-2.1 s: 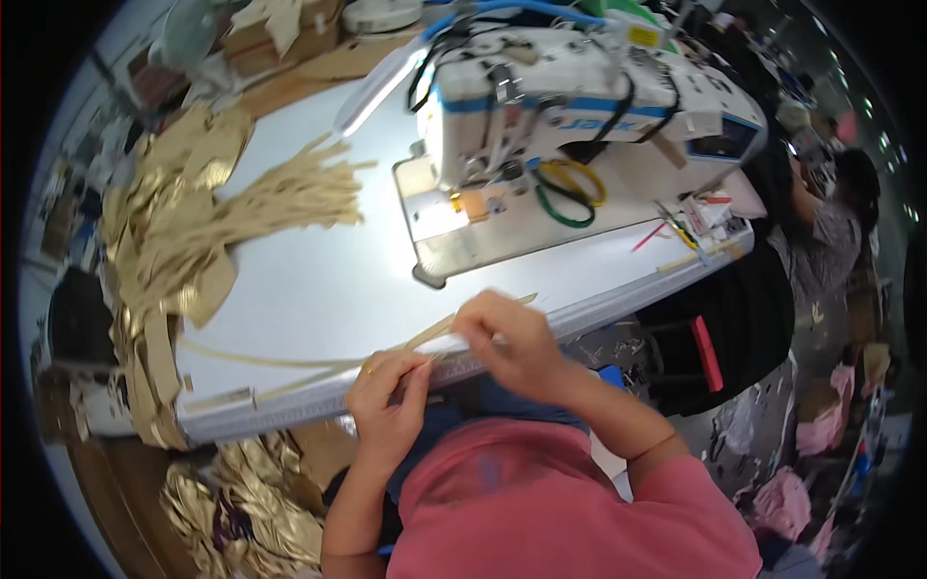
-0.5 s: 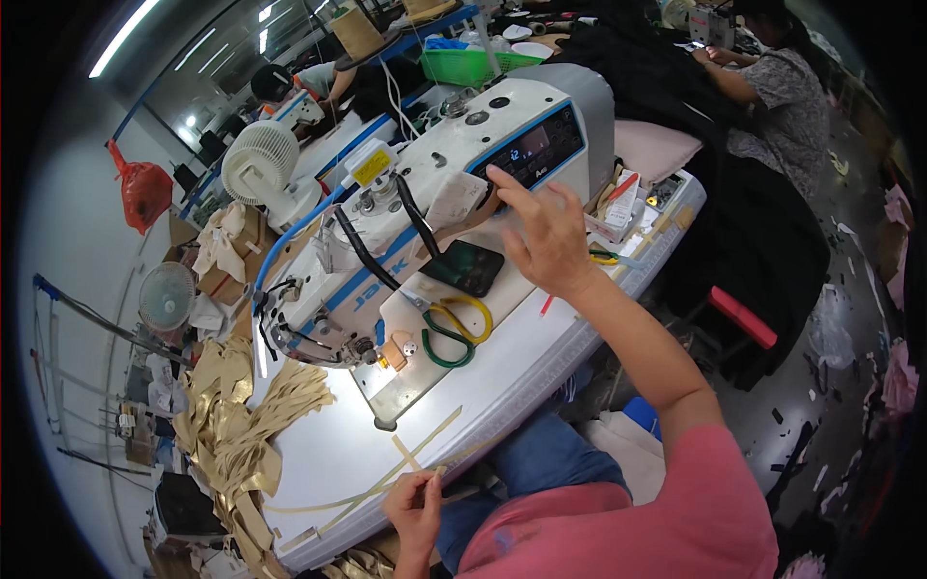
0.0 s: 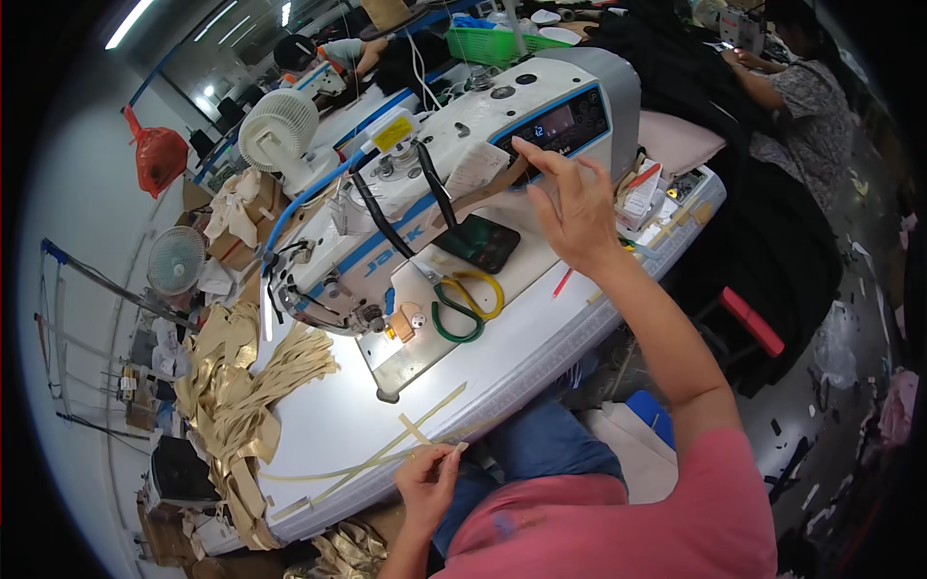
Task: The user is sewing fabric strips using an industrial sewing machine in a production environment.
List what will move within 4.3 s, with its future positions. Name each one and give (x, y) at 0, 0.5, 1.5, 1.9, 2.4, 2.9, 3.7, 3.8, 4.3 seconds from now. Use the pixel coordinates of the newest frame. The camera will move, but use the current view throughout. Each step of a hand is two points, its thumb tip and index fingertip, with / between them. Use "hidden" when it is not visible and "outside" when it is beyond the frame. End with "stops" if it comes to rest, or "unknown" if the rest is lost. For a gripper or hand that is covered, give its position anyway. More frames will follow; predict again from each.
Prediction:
beige fabric strip: (420, 436) (424, 439) (432, 441) (439, 444) (440, 444) (432, 438) (410, 424) stops
left hand: (453, 454)/(453, 452) (459, 458)/(458, 457) (467, 458)/(468, 455) (476, 464)/(477, 460) (474, 468)/(474, 464) (465, 457)/(467, 455) (413, 432)/(418, 436) (414, 436)/(418, 439) (420, 451)/(423, 450)
right hand: (537, 192)/(537, 157) (535, 197)/(532, 152) (533, 197)/(530, 144) (537, 194)/(531, 139) (542, 194)/(529, 140) (548, 199)/(534, 141) (575, 428)/(578, 425) (574, 429)/(578, 425) (563, 420)/(570, 412)

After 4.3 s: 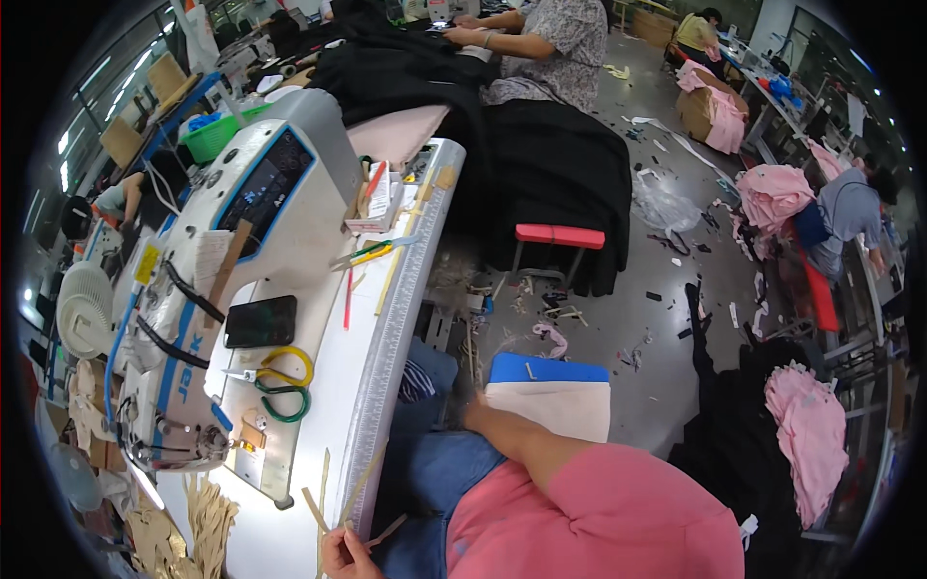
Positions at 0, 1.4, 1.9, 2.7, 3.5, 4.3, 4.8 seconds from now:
beige fabric strip: (322, 521) (321, 523) (303, 548) (283, 521) (291, 520) (247, 511) (244, 509)
left hand: (348, 533)/(351, 531) (320, 540)/(326, 539) (285, 567)/(292, 564) (274, 470)/(279, 475) (280, 463)/(277, 471) (280, 482)/(268, 467) (269, 471)/(261, 462)
right hand: (458, 426)/(460, 417) (504, 398)/(497, 400) (491, 400)/(479, 397) (389, 451)/(382, 450) (290, 453)/(274, 458) (293, 457)/(275, 458) (294, 446)/(273, 447)

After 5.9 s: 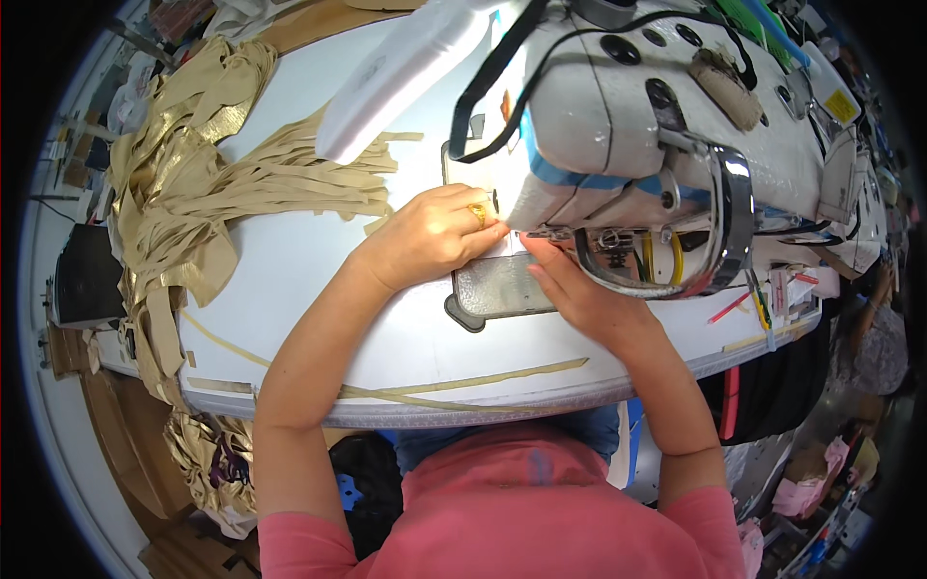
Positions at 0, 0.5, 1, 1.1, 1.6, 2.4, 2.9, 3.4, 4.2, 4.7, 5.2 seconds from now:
beige fabric strip: (378, 226) (374, 225) (374, 225) (374, 226) (373, 227) (372, 227) (373, 227) (373, 228) (377, 224) (492, 198) (492, 198)
left hand: (496, 238)/(497, 231) (497, 239)/(502, 230) (496, 239)/(503, 230) (496, 239)/(503, 230) (495, 239)/(502, 230) (498, 234)/(502, 228) (494, 239)/(499, 230) (505, 238)/(504, 231) (492, 228)/(496, 221) (423, 86)/(445, 47) (227, 172)/(229, 163)
right hand: (540, 270)/(529, 240) (545, 267)/(532, 240) (548, 263)/(535, 236) (547, 265)/(534, 238) (547, 264)/(534, 238) (593, 238)/(605, 217) (603, 239)/(611, 234) (604, 239)/(610, 240) (592, 243)/(605, 244) (596, 229)/(605, 221) (583, 242)/(580, 233)

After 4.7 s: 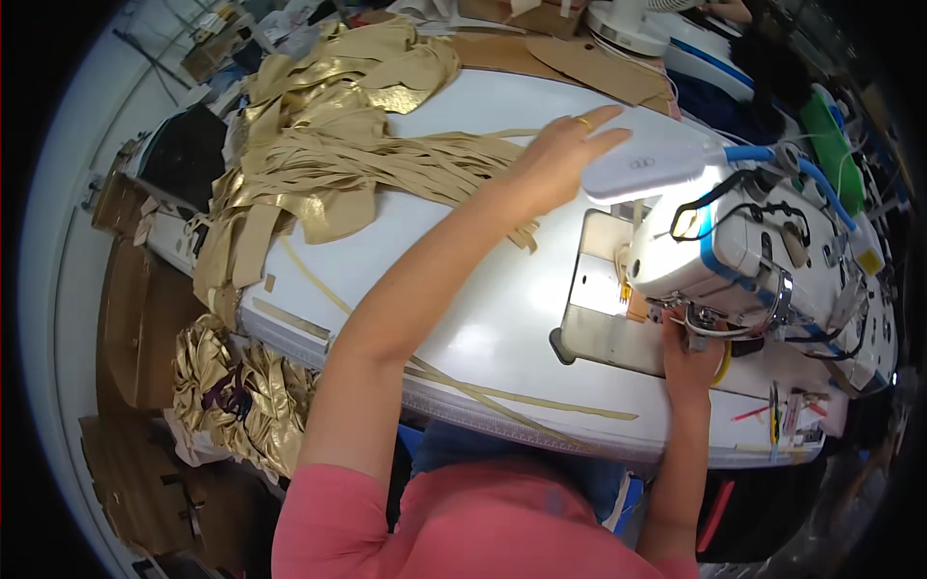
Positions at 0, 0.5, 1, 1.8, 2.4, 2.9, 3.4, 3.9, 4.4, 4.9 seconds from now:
beige fabric strip: hidden (383, 141) (514, 313) (534, 323) (540, 328) (510, 304) (562, 388) (561, 390) (573, 375) (592, 356)
left hand: (590, 155)/(618, 134) (389, 142)/(392, 135) (522, 296)/(523, 303) (507, 283)/(512, 312) (495, 315)/(493, 314) (502, 311)/(500, 306) (557, 375)/(556, 372) (560, 379)/(560, 372) (572, 383)/(575, 368) (586, 357)/(582, 353)
right hand: (669, 317)/(678, 312) (662, 321)/(663, 313) (527, 333)/(547, 267) (595, 339)/(586, 343) (619, 342)/(611, 348) (586, 410)/(578, 413) (568, 387)/(577, 372) (570, 386)/(579, 376) (590, 374)/(596, 368) (611, 358)/(614, 358)

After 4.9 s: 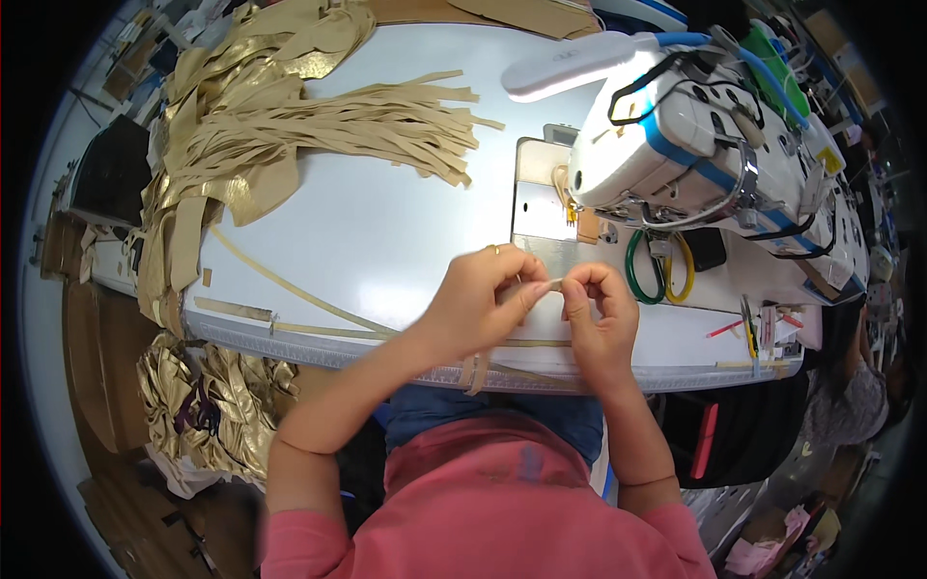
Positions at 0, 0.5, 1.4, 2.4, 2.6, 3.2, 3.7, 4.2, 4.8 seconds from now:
beige fabric strip: (547, 287) (503, 281) (481, 282) (459, 271) (462, 270) (463, 268) (466, 266) (459, 268) (457, 268)
left hand: (541, 288)/(536, 285) (554, 252)/(543, 254) (537, 248)/(551, 240) (555, 227)/(551, 225) (553, 229)/(552, 227) (551, 224)/(554, 222) (550, 222)/(556, 219) (552, 223)/(557, 221) (543, 220)/(553, 214)
right hand: (568, 285)/(571, 285) (587, 280)/(573, 260) (574, 268)/(569, 246) (580, 260)/(577, 237) (583, 256)/(581, 230) (638, 244)/(637, 251) (628, 248)/(638, 252) (630, 249)/(643, 258) (625, 247)/(634, 255)

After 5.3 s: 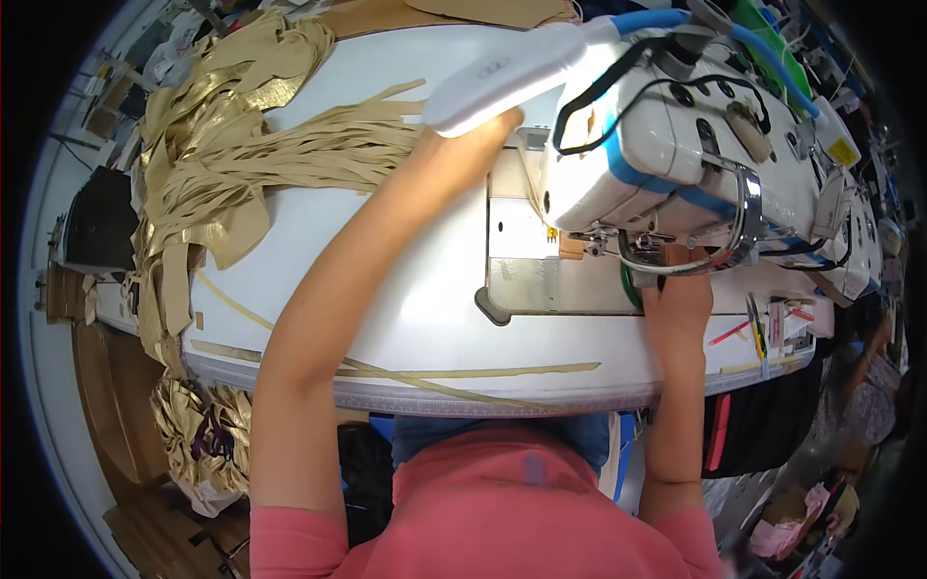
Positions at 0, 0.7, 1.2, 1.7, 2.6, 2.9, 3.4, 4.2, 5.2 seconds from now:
beige fabric strip: (527, 181) (536, 198) stops
beige fabric strip: hidden hidden hidden hidden (241, 179) (375, 291) (448, 326) (456, 337) (395, 374)
scissors with green and yellow handles: (645, 281) (717, 299) (716, 306) stops
bundle of beige fabric strips: (307, 156) (307, 156) (306, 155) (299, 218) (306, 213) stops
left hand: (499, 133)/(516, 119) (299, 146)/(302, 135) (270, 143)/(269, 119) (215, 197)/(218, 174) (239, 184)/(235, 181) (372, 314)/(361, 307) (427, 336)/(419, 331) (450, 334)/(441, 328) (362, 362)/(362, 352)
right hand: (646, 271)/(668, 241) (717, 310)/(739, 287) (705, 310)/(717, 289) (603, 325)/(600, 310) (508, 339)/(497, 325) (401, 338)/(387, 273) (470, 329)/(470, 328) (468, 342)/(469, 324) (489, 369)/(489, 362)

